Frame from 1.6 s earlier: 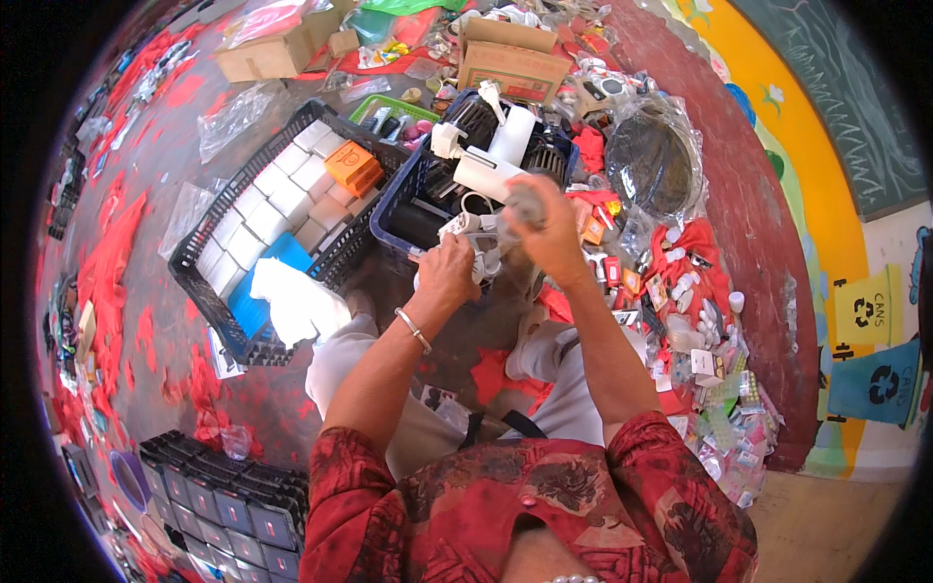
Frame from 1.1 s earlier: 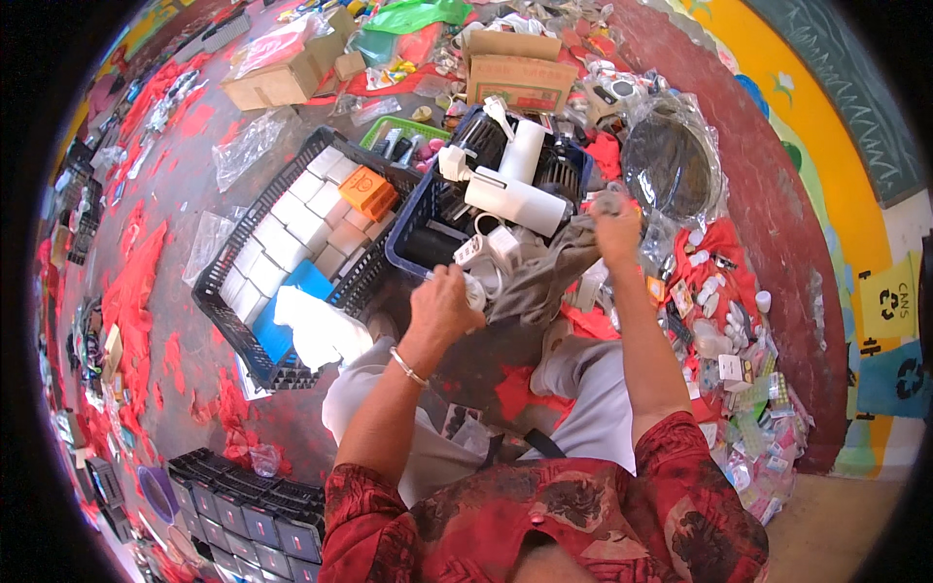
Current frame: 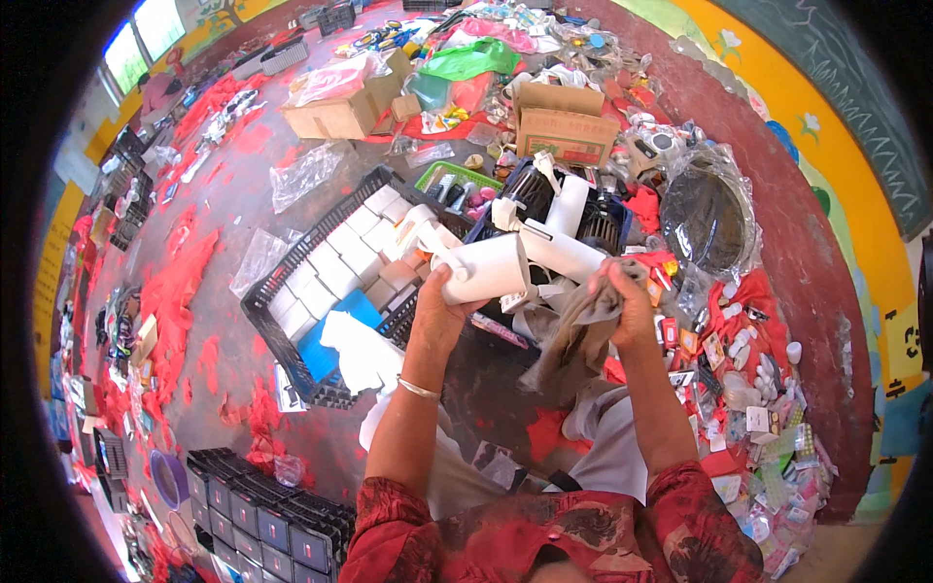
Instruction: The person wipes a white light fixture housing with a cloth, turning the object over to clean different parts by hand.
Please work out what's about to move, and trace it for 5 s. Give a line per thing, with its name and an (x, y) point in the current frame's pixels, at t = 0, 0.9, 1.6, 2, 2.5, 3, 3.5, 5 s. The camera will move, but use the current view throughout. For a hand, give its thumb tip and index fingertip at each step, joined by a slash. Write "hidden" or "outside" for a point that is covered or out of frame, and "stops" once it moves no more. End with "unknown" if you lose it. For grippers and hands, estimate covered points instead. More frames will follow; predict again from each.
white cylindrical track light fixture: (481, 268) (533, 263) (520, 276) (508, 275) (518, 317) (532, 331) (540, 344) (536, 333)
gray-brown wiping cloth: (577, 329) (569, 313) (564, 318) (563, 318) (570, 292) (553, 285) (541, 296) (554, 296)
left hand: (444, 263)/(460, 252) (518, 288)/(493, 236) (514, 316)/(487, 238) (467, 268)/(470, 231) (498, 309)/(492, 266) (507, 317)/(511, 275) (519, 321)/(518, 288) (513, 311)/(497, 260)
right hand: (615, 266)/(603, 268) (582, 283)/(561, 249) (566, 300)/(551, 267) (559, 305)/(551, 276) (573, 289)/(569, 267) (534, 301)/(538, 272) (545, 306)/(537, 281) (535, 302)/(545, 272)

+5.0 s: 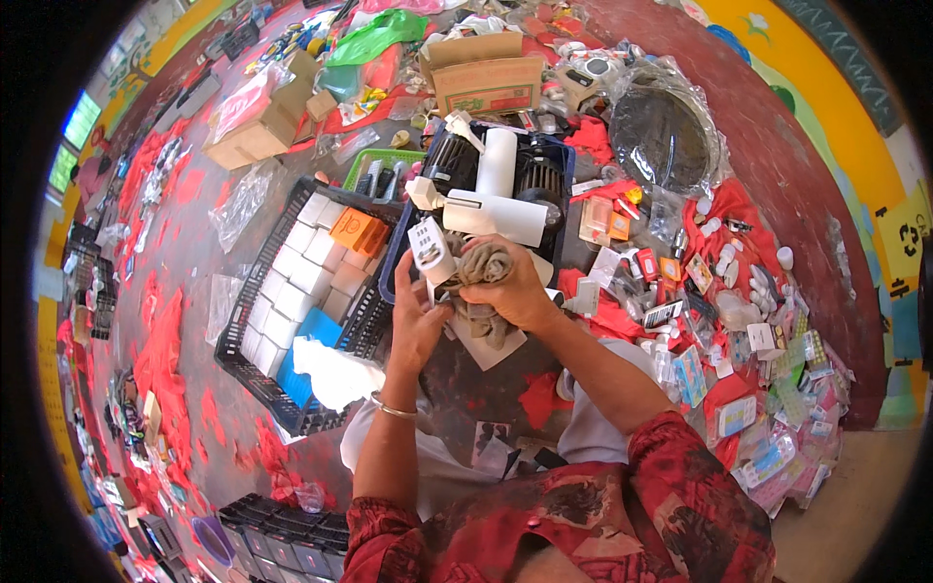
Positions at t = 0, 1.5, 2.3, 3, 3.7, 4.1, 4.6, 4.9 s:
white cylindrical track light fixture: (478, 321) (440, 322) (373, 312) (422, 306) (437, 297) (438, 293) (452, 277) (453, 284)
gray-brown wiping cloth: (483, 278) (482, 283) (504, 295) (477, 370) (487, 362) (493, 337) (508, 331) (563, 245)
left hand: (446, 305)/(416, 254) (410, 267)/(409, 268) (377, 277)/(369, 268) (364, 267)/(362, 253) (375, 292)/(389, 244) (414, 311)/(450, 257) (441, 294)/(458, 251) (457, 298)/(453, 254)
right hand: (463, 292)/(466, 254) (494, 255)/(484, 251) (501, 250)/(489, 263) (464, 344)/(445, 327) (478, 329)/(452, 312) (476, 332)/(457, 302) (496, 302)/(488, 286) (599, 191)/(567, 193)

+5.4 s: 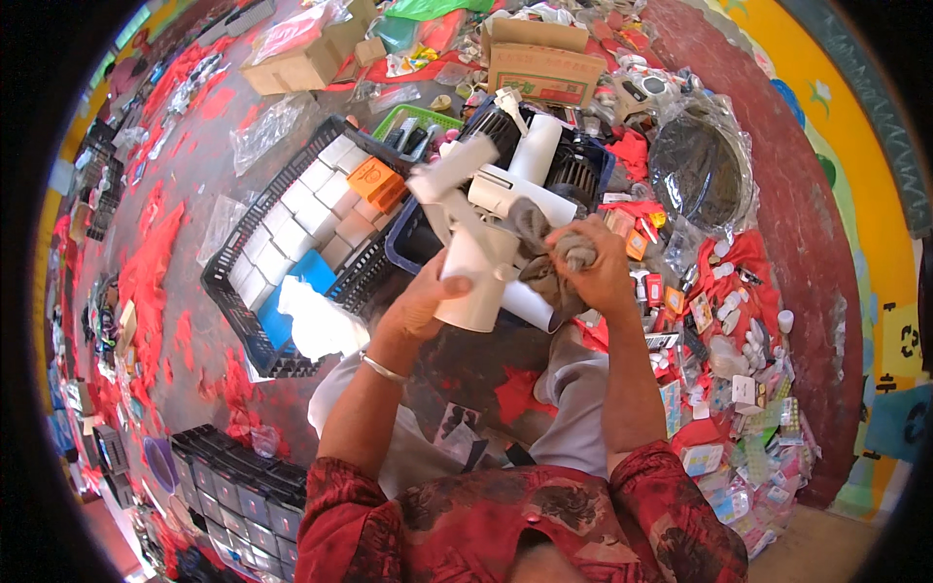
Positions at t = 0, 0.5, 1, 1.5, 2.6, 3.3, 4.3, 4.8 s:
white cylindrical track light fixture: (474, 271) (469, 261) (463, 226) (473, 213) (441, 236) (459, 246) (472, 229) (482, 228)
gray-brown wiping cloth: (555, 261) (583, 265) (516, 274) (470, 281) (468, 297) (582, 270) (477, 298) (475, 292)
left hand: (471, 286)/(483, 247) (469, 271)/(473, 235) (496, 280)/(452, 201) (483, 269)/(416, 204) (454, 269)/(369, 207) (453, 283)/(396, 205) (473, 268)/(427, 205) (467, 269)/(432, 206)
right hand: (559, 252)/(559, 242) (632, 227)/(620, 212) (525, 266)/(538, 232) (474, 291)/(470, 220) (484, 302)/(468, 251) (617, 255)/(607, 212) (471, 309)/(478, 261) (465, 303)/(466, 256)

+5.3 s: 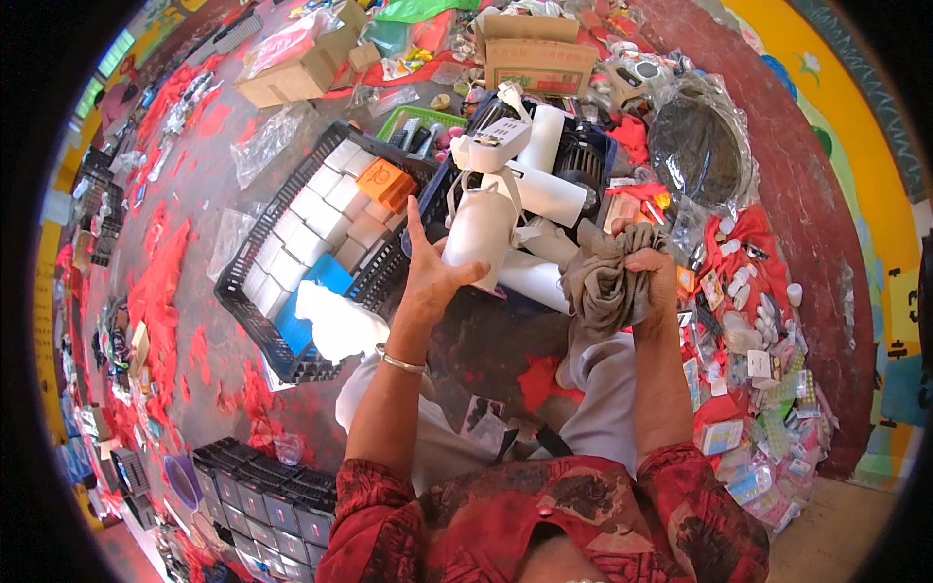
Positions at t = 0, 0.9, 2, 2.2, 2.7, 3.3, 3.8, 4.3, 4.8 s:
white cylindrical track light fixture: (480, 236) (502, 242) (519, 247) (519, 247) (499, 226) (503, 271) (520, 276) (476, 225) (475, 213)
gray-brown wiping cloth: (608, 278) (550, 287) (588, 278) (564, 293) (575, 306) (523, 246) (588, 199) (525, 243) (546, 255)
left hand: (485, 265)/(413, 205) (498, 278)/(439, 191) (525, 280)/(503, 240) (518, 281)/(506, 240) (508, 269)/(489, 235) (507, 304)/(496, 268) (504, 325)/(503, 263) (456, 242)/(486, 226) (441, 221)/(488, 216)
right hand: (631, 262)/(615, 224) (541, 257)/(551, 239) (583, 252)/(592, 239) (569, 277)/(584, 251) (584, 286)/(593, 261) (517, 240)/(499, 205) (589, 160)/(591, 159) (538, 224)/(531, 188) (568, 236)/(560, 216)

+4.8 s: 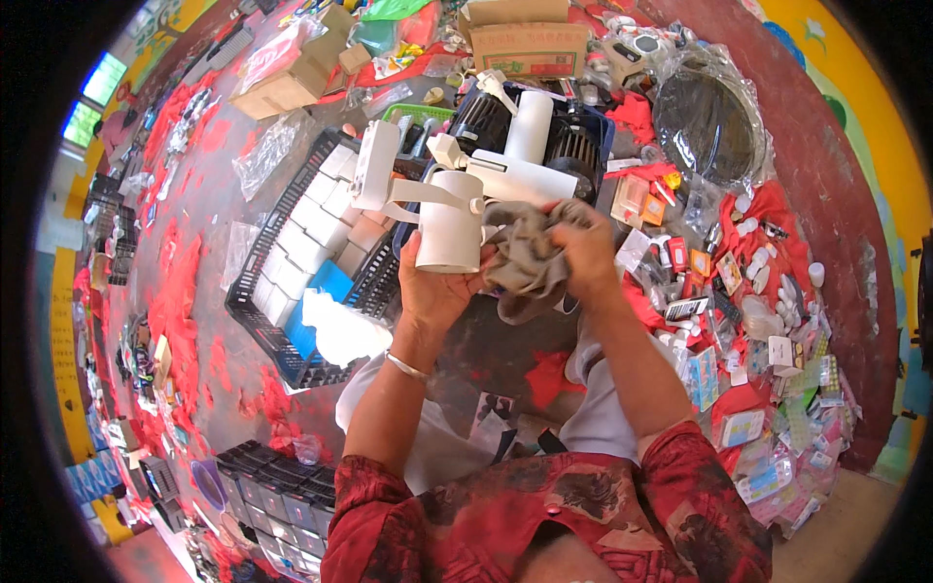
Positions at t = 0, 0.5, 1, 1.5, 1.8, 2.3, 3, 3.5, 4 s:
white cylindrical track light fixture: (448, 219) (459, 217) (453, 230) (464, 248) (449, 240) (460, 230) (461, 264) (454, 260) (404, 232)
gray-brown wiping cloth: (528, 257) (514, 274) (510, 267) (520, 244) (507, 267) (515, 277) (537, 281) (496, 257) (488, 293)
left hand: (412, 232)/(463, 220) (442, 233)/(479, 221) (418, 224)/(438, 206) (436, 230)/(445, 218) (406, 219)/(434, 204) (444, 232)/(435, 207) (418, 242)/(438, 224) (430, 235)/(444, 228) (352, 227)/(387, 207)
right hand: (551, 235)/(541, 213) (495, 260)/(505, 229) (510, 268)/(507, 232) (499, 255)/(508, 219) (507, 263)/(501, 232) (513, 244)/(504, 220) (520, 247)/(514, 234) (482, 258)/(484, 229) (493, 328)/(481, 317)

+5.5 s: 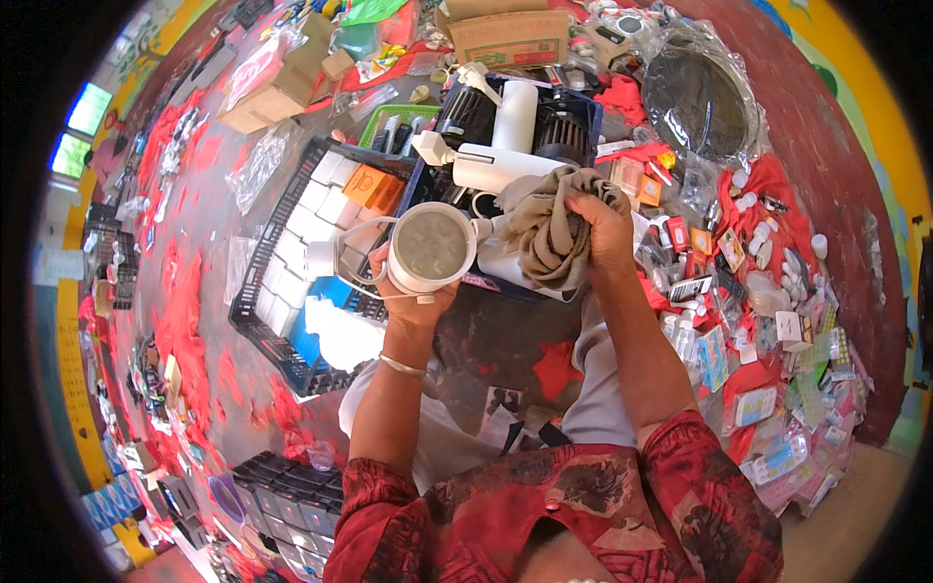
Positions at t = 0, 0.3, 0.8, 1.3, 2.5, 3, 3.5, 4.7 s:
white cylindrical track light fixture: (429, 251) (442, 265) (454, 263) (453, 262) (391, 260) (420, 254) (426, 278) (426, 241)
gray-brown wiping cloth: (554, 226) (518, 262) (519, 239) (542, 265) (563, 223) (526, 284) (496, 334) (504, 265)
left hand: (382, 245)/(425, 216) (409, 244)/(440, 230) (417, 247)/(444, 234) (402, 252)/(427, 228) (367, 260)/(408, 236) (369, 252)/(412, 223) (385, 249)/(414, 240) (370, 246)/(430, 207)
right hand: (567, 194)/(564, 185) (509, 261)/(507, 233) (512, 240)/(519, 213) (520, 251)/(517, 248) (564, 193)/(564, 186) (528, 209)/(514, 232) (472, 292)/(466, 299) (465, 292)/(462, 233)

